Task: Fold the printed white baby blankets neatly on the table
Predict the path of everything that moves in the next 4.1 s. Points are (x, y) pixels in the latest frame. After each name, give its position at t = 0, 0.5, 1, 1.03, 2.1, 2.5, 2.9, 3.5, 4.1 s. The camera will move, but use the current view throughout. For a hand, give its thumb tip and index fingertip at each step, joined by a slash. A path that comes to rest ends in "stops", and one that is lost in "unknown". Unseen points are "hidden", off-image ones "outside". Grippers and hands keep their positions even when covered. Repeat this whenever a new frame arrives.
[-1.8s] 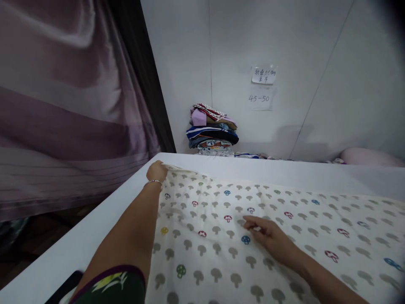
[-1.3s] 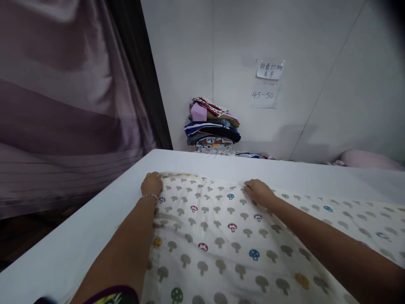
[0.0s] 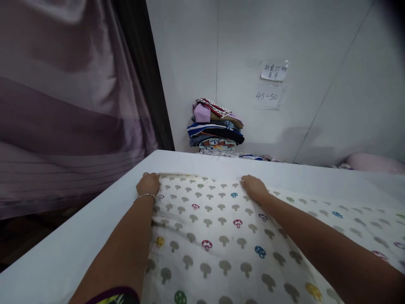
white mushroom-print baby blanket: (271, 252) (269, 250) (264, 250) (264, 251) (260, 251) (257, 247) (254, 245) (257, 246) (260, 244)
left hand: (158, 173)/(157, 176) (206, 184)/(209, 179) (219, 181)/(218, 184) (219, 181)/(218, 184) (244, 192)/(244, 186) (243, 191)/(242, 185) (242, 190)/(240, 183) (241, 189)/(239, 182) (240, 188)/(237, 182)
right hand: (242, 182)/(243, 181) (242, 183)/(242, 181) (257, 188)/(255, 187) (258, 188)/(256, 188) (305, 196)/(301, 196) (304, 192)/(301, 192) (312, 193)/(307, 189) (353, 201)/(347, 202) (374, 202)/(362, 200)

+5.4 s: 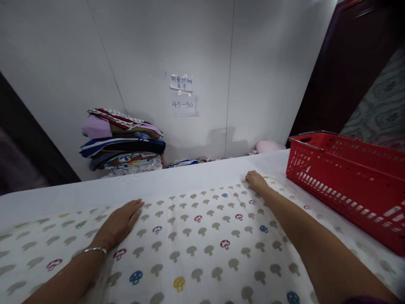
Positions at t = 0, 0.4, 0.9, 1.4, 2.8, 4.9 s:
white mushroom-print baby blanket: (165, 263) (165, 265) (172, 272) stops
left hand: (140, 212)/(143, 203) (140, 212)/(143, 204) (140, 212)/(143, 203) (141, 212)/(144, 203) (156, 213)/(159, 205) unknown
right hand: (248, 180)/(246, 183) (247, 178)/(245, 179) (228, 187)/(227, 182) (226, 185)/(224, 187) (275, 203)/(273, 194) unknown

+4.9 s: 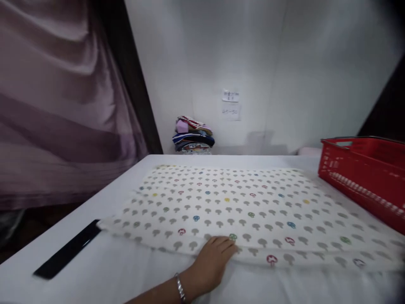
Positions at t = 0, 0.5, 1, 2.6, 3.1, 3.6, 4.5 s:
white mushroom-print baby blanket: (221, 207) (221, 207) (221, 207) (215, 201) (207, 202) (201, 198) (204, 203)
left hand: (224, 262)/(243, 250) (196, 249)/(208, 240) (144, 238)/(151, 230) (92, 239)/(79, 230) (91, 236)/(78, 235) (83, 239)/(72, 240) (83, 238)/(67, 244)

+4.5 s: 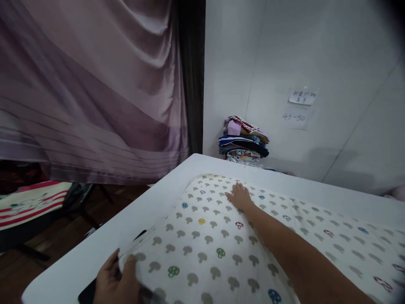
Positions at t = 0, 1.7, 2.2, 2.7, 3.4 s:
white mushroom-print baby blanket: (278, 252) (276, 252) hidden hidden (382, 296)
right hand: (226, 193)/(232, 185) (172, 254)/(174, 227) (207, 290)/(206, 251) outside/(282, 293) outside

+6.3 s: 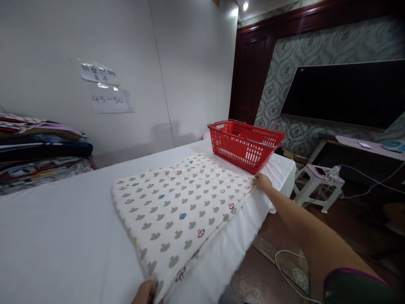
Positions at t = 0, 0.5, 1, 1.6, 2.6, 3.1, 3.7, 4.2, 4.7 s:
white mushroom-print baby blanket: (180, 203) (184, 204) (181, 202) (160, 198) (106, 210) (101, 233) (104, 232) (97, 234) (105, 228)

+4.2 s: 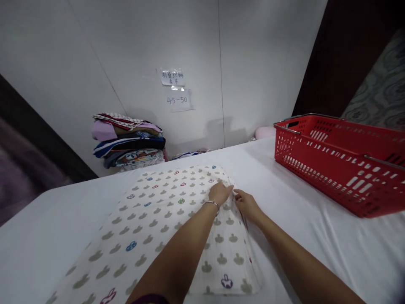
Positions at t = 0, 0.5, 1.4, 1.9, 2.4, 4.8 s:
white mushroom-print baby blanket: (161, 228) (167, 224) (174, 222) (172, 221) (171, 221) (172, 213)
left hand: (232, 187)/(227, 190) (224, 189)/(224, 187) (186, 187)/(184, 185) (186, 188)/(186, 186) (187, 188)/(186, 186) (235, 176)/(233, 174)
right hand: (238, 202)/(231, 192) (230, 208)/(225, 206) (235, 180)/(233, 181) (224, 175)/(226, 174) (227, 169)/(229, 168) (228, 167)/(230, 169)

